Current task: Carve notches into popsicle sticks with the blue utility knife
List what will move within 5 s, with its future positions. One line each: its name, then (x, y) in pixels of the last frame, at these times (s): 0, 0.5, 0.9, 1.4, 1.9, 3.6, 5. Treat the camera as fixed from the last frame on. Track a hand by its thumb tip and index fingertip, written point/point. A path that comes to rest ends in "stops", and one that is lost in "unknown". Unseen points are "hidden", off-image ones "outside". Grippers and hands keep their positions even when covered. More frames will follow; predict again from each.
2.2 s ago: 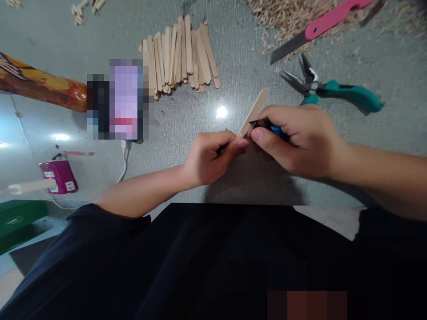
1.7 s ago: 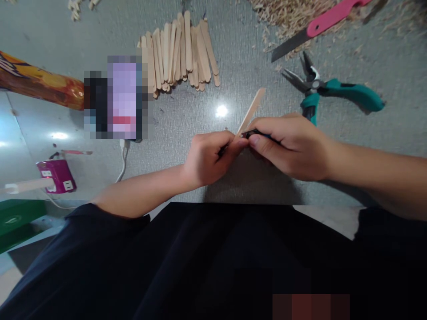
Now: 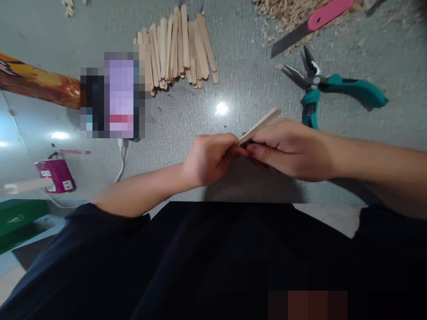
blue utility knife: (262, 145) (271, 132) (267, 141) (280, 125) (278, 138) (276, 128) (290, 78)
wooden popsicle stick: (254, 130) (250, 120) (247, 121) (247, 122) (236, 135) (211, 93) (227, 114)
left hand: (247, 148)/(234, 159) (249, 144)/(236, 155) (258, 149)/(231, 160) (258, 154)/(232, 161) (238, 140)/(235, 143) (215, 105)/(213, 114) (227, 128)/(219, 138)
right hand: (247, 148)/(263, 164) (250, 133)/(256, 150) (244, 143)/(257, 158) (246, 122)/(255, 133) (237, 153)/(256, 160) (253, 149)/(251, 107) (268, 92)/(273, 45)

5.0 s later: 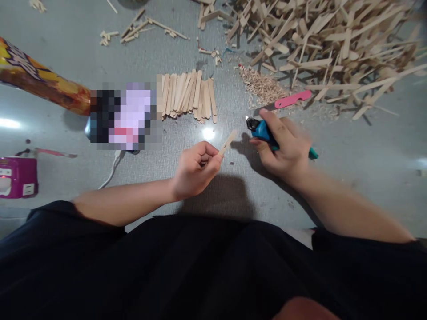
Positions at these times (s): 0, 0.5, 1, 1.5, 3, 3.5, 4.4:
blue utility knife: (266, 133) (251, 148) (253, 142) (267, 136) (265, 150) (269, 150) (267, 164)
wooden popsicle stick: (223, 148) (222, 141) (220, 141) (216, 146) (214, 135) (227, 152) (235, 167)
wooden popsicle stick: hidden hidden hidden hidden (233, 150) (234, 152) (231, 172)
left hand: (222, 158)/(215, 165) (223, 150)/(214, 158) (221, 151)/(212, 158) (211, 155)/(212, 158) (218, 139)/(209, 146) (229, 158)/(222, 161) (243, 179)/(221, 177)
right hand: (252, 139)/(257, 111) (237, 156)/(238, 139) (245, 144)/(245, 128) (255, 139)/(252, 134) (234, 160)/(230, 155) (234, 157)/(230, 157) (228, 168)/(240, 170)

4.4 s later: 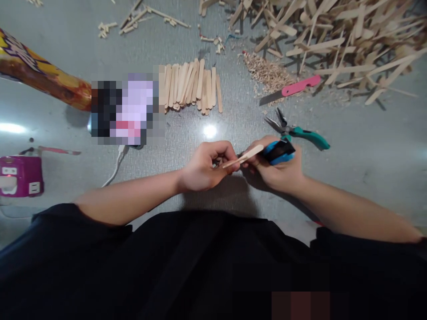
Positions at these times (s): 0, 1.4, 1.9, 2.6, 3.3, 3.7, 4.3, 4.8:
blue utility knife: (278, 152) (224, 196) (245, 116) (245, 96) (245, 145) (265, 149) (266, 167) (210, 170)
wooden popsicle stick: (243, 157) (187, 121) (175, 143) (178, 145) (177, 148) (174, 151) stops
wooden popsicle stick: (239, 163) (216, 188) hidden hidden (230, 153) (229, 160) (232, 166) (233, 161)
left hand: (253, 169)/(228, 169) (183, 129)/(178, 133) (170, 151)/(171, 151) (173, 146)/(172, 150) (181, 161)/(182, 171) (160, 163)/(176, 166) (167, 170)/(179, 172) (225, 192)/(207, 190)
right hand: (236, 158)/(247, 161) (228, 185)/(224, 189) (252, 119)/(242, 119) (256, 104)/(246, 104) (224, 150)/(236, 154) (237, 151)/(229, 146) (259, 175)/(234, 173) (263, 136)/(232, 157)

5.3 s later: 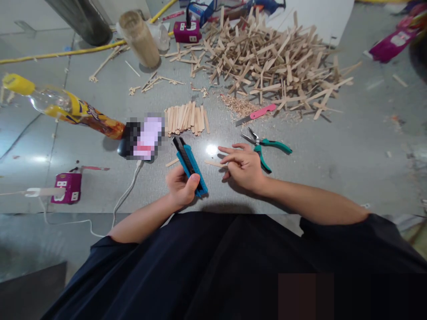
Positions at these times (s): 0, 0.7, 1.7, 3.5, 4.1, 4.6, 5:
blue utility knife: (190, 167) (212, 167) (249, 157) (238, 167) (247, 165) (239, 167) (237, 169)
wooden popsicle stick: (215, 164) hidden (216, 167) (210, 158) stops
left hand: (196, 174)/(192, 182) (222, 180)/(215, 174) (219, 201)/(215, 173) (212, 196)/(222, 170) stops
right hand: (223, 161)/(216, 165) (218, 177)/(202, 166) (229, 159)/(228, 149) (221, 174)/(218, 152) (222, 165)/(219, 157) (219, 167)/(213, 155) (217, 167)/(212, 157)

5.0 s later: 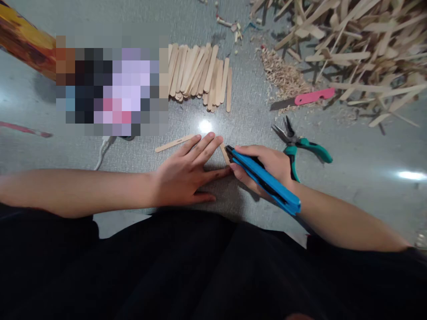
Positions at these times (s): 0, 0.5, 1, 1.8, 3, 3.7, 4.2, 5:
blue utility knife: (266, 180) (259, 182) (258, 183) (255, 184) (256, 189) (256, 188) (253, 189) (254, 199)
right hand: (231, 166)/(229, 151) (230, 166)/(226, 154) (229, 167)/(227, 156) (229, 171)/(226, 158) (231, 172)/(227, 161) (232, 172)/(226, 161) (233, 171)/(224, 163) (234, 175)/(230, 166)

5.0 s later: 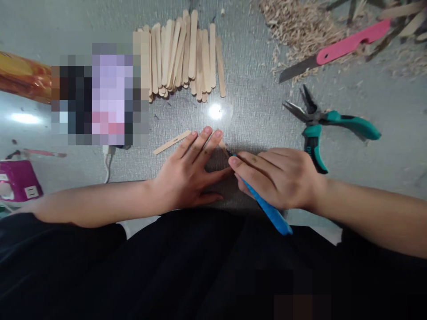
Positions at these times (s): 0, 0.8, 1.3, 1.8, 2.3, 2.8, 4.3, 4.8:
blue utility knife: (263, 199) (266, 207) (257, 198) (255, 195) stops
right hand: (238, 171)/(232, 162) (238, 185)/(235, 173) (235, 174)/(231, 166) (233, 171)/(229, 164) (234, 171)/(229, 165) (233, 173)/(229, 164) (234, 172)/(229, 163) (236, 171)/(229, 164)

